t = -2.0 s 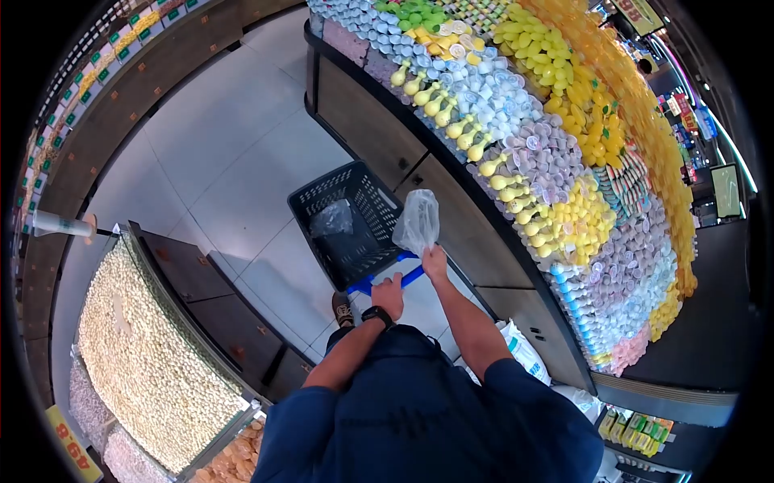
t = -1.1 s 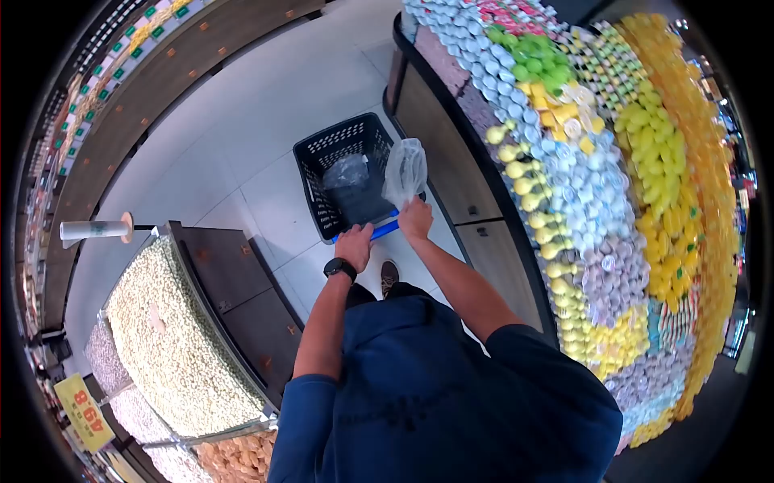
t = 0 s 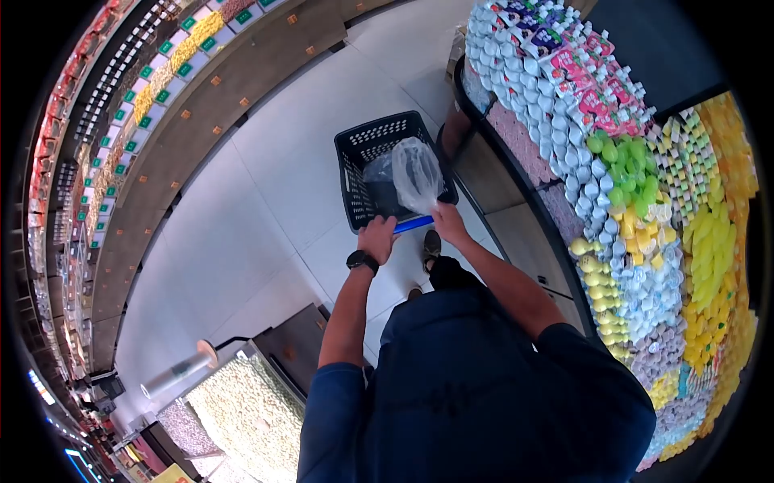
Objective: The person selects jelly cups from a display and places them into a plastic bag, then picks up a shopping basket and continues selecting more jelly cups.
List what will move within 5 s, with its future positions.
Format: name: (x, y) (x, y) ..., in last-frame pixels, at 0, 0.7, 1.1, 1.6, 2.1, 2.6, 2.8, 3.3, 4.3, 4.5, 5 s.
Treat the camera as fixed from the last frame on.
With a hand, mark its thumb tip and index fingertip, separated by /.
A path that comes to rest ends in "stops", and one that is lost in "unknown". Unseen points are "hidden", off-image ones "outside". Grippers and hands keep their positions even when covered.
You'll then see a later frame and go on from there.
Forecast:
black shopping basket with blue handle: (389, 171) (392, 130) (380, 132) (378, 143) (393, 153) (400, 151) (400, 153) (395, 144) stops
clear plastic bag: (417, 175) (484, 190) (476, 196) (461, 192) (462, 190) (459, 196) (453, 196) (473, 132) (533, 399) (527, 431) (559, 468)
left hand: (398, 235)/(394, 225) (348, 149)/(350, 140) (302, 119)/(308, 117) (298, 114)/(287, 108) (318, 83)/(314, 72) (339, 66)/(337, 58) (338, 67)/(336, 60) (415, 92)/(417, 89) (554, 369)/(551, 367) (553, 407)/(550, 404) (580, 454)/(580, 450)
right hand: (431, 210)/(431, 209) (496, 219)/(494, 225) (473, 210)/(470, 219) (468, 216)/(463, 225) (463, 213)/(459, 223) (459, 218)/(455, 228) (452, 218)/(448, 227) (465, 163)/(466, 164) (527, 431)/(530, 423) (514, 457)/(516, 451) outside/(544, 482)

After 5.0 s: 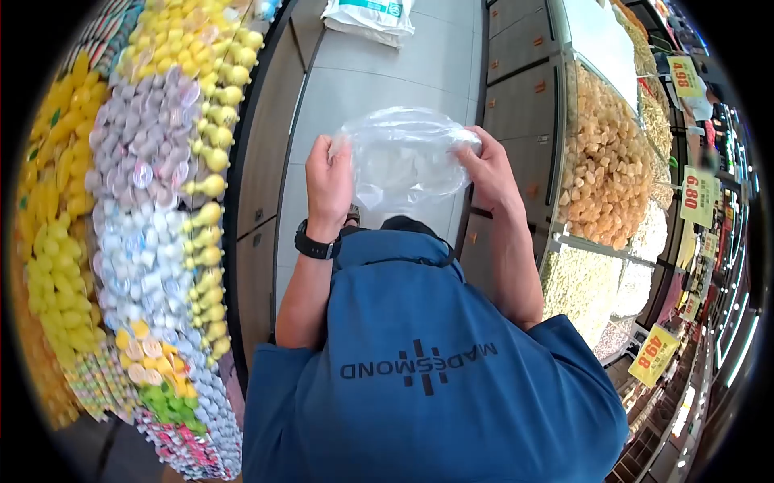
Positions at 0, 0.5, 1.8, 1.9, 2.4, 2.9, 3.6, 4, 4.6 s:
clear plastic bag: (404, 159) (431, 8) outside outside hidden hidden hidden hidden outside
left hand: (347, 144)/(341, 161) outside/(379, 7) outside outside unknown
right hand: (456, 145)/(452, 134) outside/(450, 9) unknown

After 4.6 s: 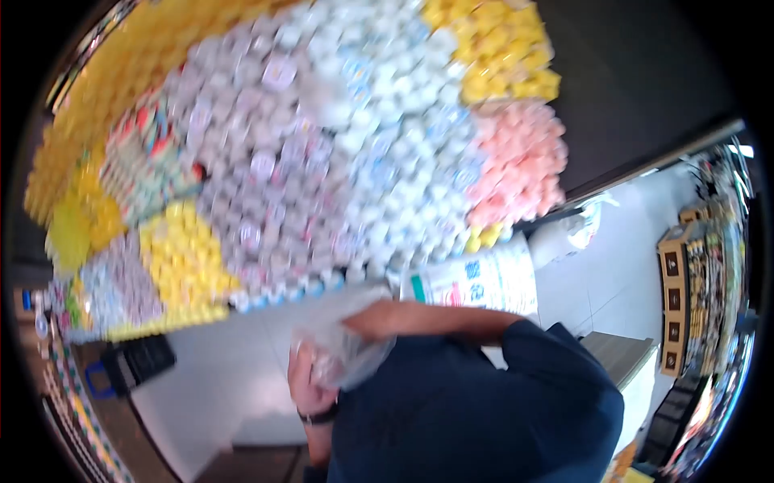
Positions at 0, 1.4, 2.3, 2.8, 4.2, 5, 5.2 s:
clear plastic bag: (347, 338) (315, 342) (294, 361) (303, 347) (291, 349) (271, 361) (273, 369)
yellow jelly cup: hidden outside (388, 157) (325, 322) (306, 330) (296, 339) (293, 341)
white jelly cup: hidden hidden hidden hidden outside (293, 347) hidden
left hand: (299, 350)/(309, 346) (271, 366)/(283, 361) (276, 370)/(282, 350) (262, 375)/(267, 362) (255, 370)/(262, 363) (249, 369)/(252, 354) (256, 373)/(261, 360)
right hand: (357, 336)/(340, 321) outside (319, 362)/(314, 355) (348, 341)/(333, 325) outside (300, 352)/(285, 343) (307, 362)/(294, 352)

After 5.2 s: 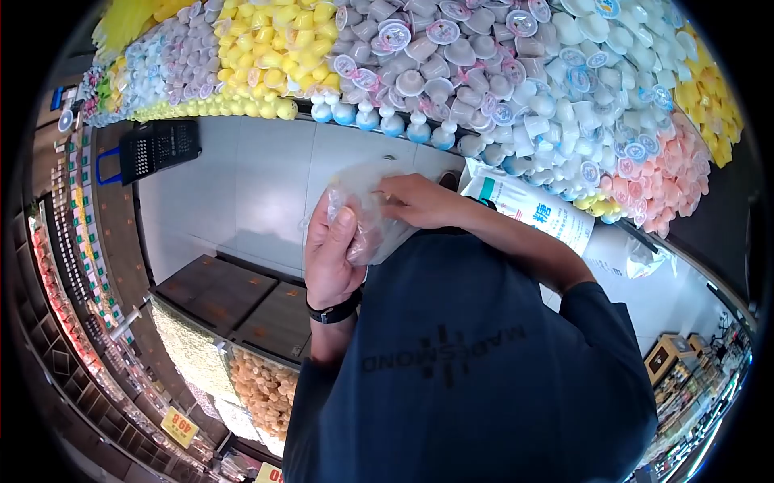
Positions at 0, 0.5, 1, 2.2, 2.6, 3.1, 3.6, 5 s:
clear plastic bag: (366, 213) (365, 217) (368, 208) (359, 209) (339, 222) (342, 216) (331, 211) (316, 219)
yellow jelly cup: (414, 188) (404, 192) (379, 204) hidden hidden hidden hidden hidden
left hand: (339, 208)/(351, 191) (306, 232)/(318, 206) (321, 203)/(334, 188) (323, 206)/(339, 183) (295, 223)/(304, 211) (280, 223)/(288, 212) (274, 216)/(286, 215) (282, 213)/(292, 206)
right hand: (384, 213)/(374, 194) (439, 203)/(415, 176) (647, 15)/(645, 3) (396, 214)/(380, 191) (379, 211)/(376, 193) (413, 192)/(404, 169) unknown

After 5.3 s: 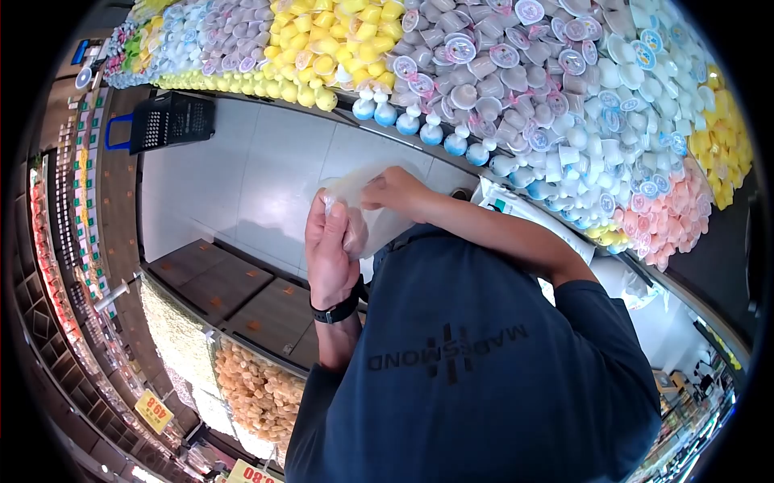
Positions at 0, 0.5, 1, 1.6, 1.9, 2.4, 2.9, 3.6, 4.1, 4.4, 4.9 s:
clear plastic bag: (366, 209) (363, 204) (343, 199) (345, 196) (340, 193) (358, 204) (324, 224) (345, 204) (343, 188) (364, 183) (340, 194)
yellow jelly cup: hidden (393, 191) hidden hidden hidden hidden hidden (361, 194) (365, 182) (387, 176) (350, 185)
purple jelly cup: hidden hidden hidden hidden (473, 32) (352, 207) hidden hidden hidden hidden hidden
left hand: (335, 202)/(345, 196) (302, 207)/(305, 195) (299, 191)/(308, 195) (300, 188)/(307, 193) (300, 188)/(308, 188) (318, 198)/(329, 199) (276, 219)/(283, 225) (293, 203)/(299, 216) (286, 193)/(292, 205) (303, 188)/(308, 202) (295, 198)/(300, 207)
right hand: (362, 198)/(365, 199) (428, 200)/(413, 186) unknown

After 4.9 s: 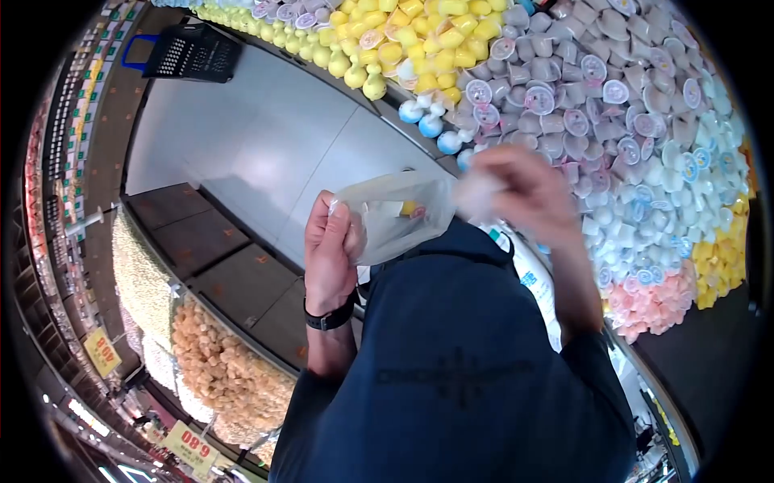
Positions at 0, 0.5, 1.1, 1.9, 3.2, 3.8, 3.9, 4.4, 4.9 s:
clear plastic bag: (394, 215) (382, 217) (408, 196) (389, 210) (435, 218) (439, 218) (437, 217) (428, 212) (429, 224)
purple jelly cup: (616, 92) (616, 92) (616, 92) (616, 92) (616, 92) (615, 95) (616, 96) (650, 130) hidden
left hand: (341, 203)/(344, 215) (330, 209)/(334, 214) (332, 197)/(334, 211) (332, 200)/(333, 215) (372, 204)/(376, 211) (371, 201)/(374, 217) (371, 201)/(375, 217) (369, 193)/(373, 206) (375, 200)/(379, 213)
right hand: (500, 197)/(487, 158) (420, 222)/(412, 197) (520, 140)/(515, 116) unknown

